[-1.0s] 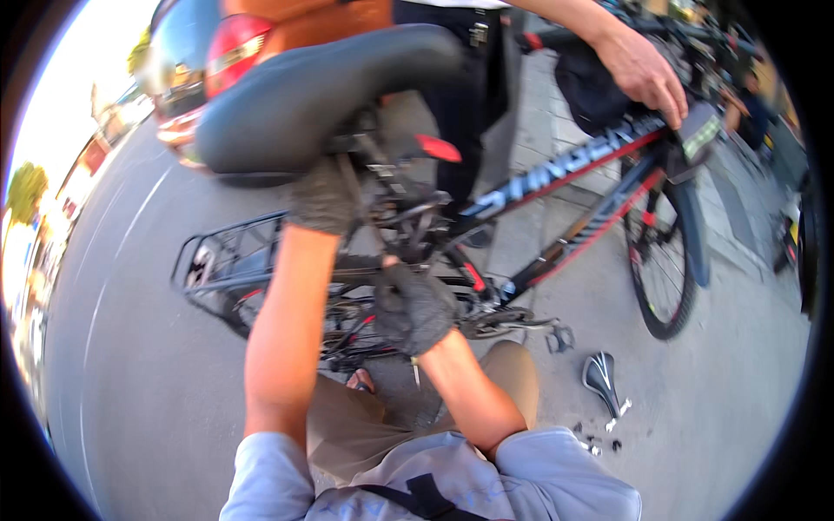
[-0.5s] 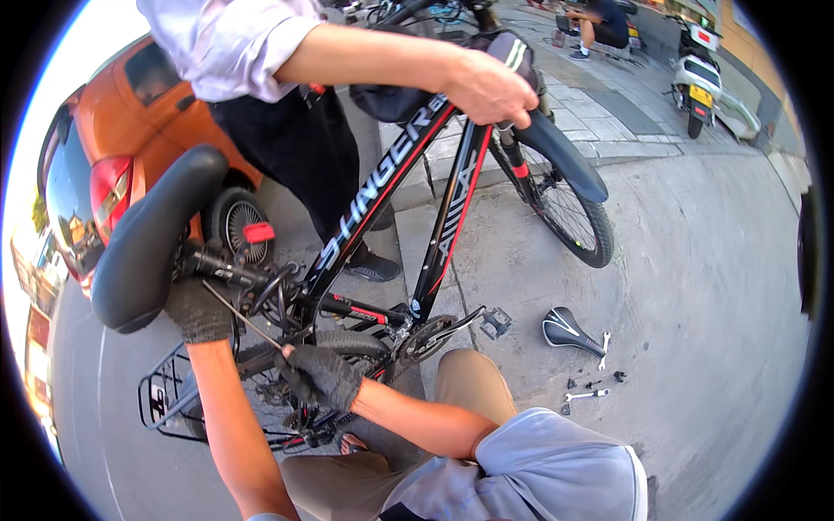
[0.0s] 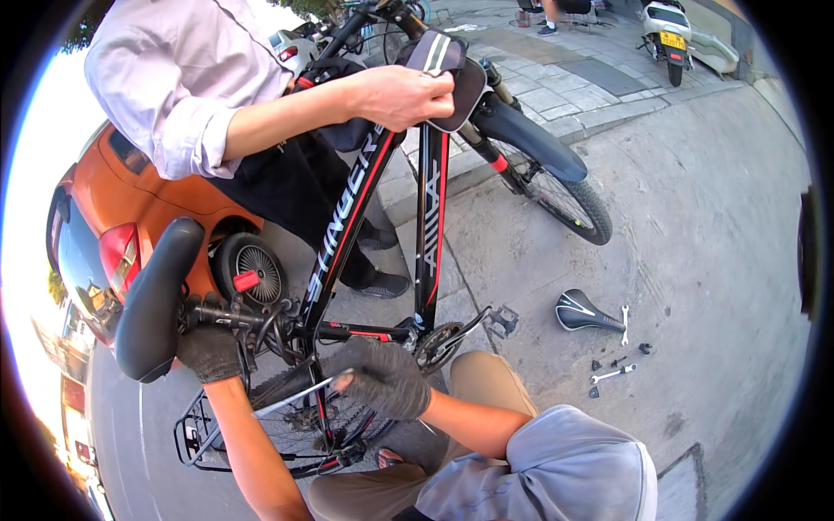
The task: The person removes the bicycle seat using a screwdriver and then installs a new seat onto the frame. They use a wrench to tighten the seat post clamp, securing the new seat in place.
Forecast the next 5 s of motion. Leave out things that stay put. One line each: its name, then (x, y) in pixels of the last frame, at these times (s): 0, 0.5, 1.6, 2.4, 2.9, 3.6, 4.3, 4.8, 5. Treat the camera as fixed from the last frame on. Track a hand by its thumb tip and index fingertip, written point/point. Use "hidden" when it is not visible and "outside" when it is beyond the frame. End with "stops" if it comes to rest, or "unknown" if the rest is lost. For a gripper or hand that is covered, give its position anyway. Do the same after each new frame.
metal hex key: (292, 399) (296, 425) (253, 332) hidden hidden hidden hidden hidden (208, 348)
wide black padded bicycle saddle: (156, 302) (158, 302) (206, 311) (256, 353) (232, 351) (211, 341) (189, 321) (159, 303) (142, 296)
left hand: (166, 317)/(185, 297) (166, 316)/(180, 294) (225, 323)/(226, 302) (256, 381)/(272, 371) (149, 288)/(154, 278) (118, 225)/(139, 211) (188, 278)/(203, 251) (147, 237)/(172, 231) (125, 224)/(158, 233)
right hand: (339, 383)/(334, 370) (298, 417)/(292, 412) (234, 335)/(228, 340) (249, 333)/(242, 334) (240, 333)/(247, 325) (235, 340)/(230, 339) (238, 375)/(257, 374) (212, 374)/(211, 361) (205, 361)/(203, 346)

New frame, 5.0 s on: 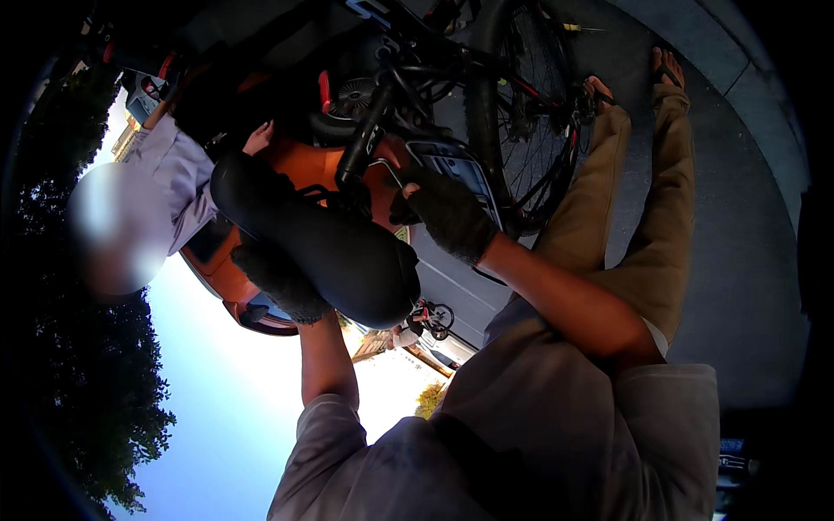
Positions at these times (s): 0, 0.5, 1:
metal hex key: (395, 178) (408, 222) (400, 223)
wide black padded bicycle saddle: (317, 245) (328, 281) (315, 284)
left hand: (240, 256)/(256, 211) (261, 281)/(288, 231) (261, 278)/(290, 233)
right hand: (407, 190)/(391, 184) (416, 221)/(397, 219) (404, 219)/(387, 221)

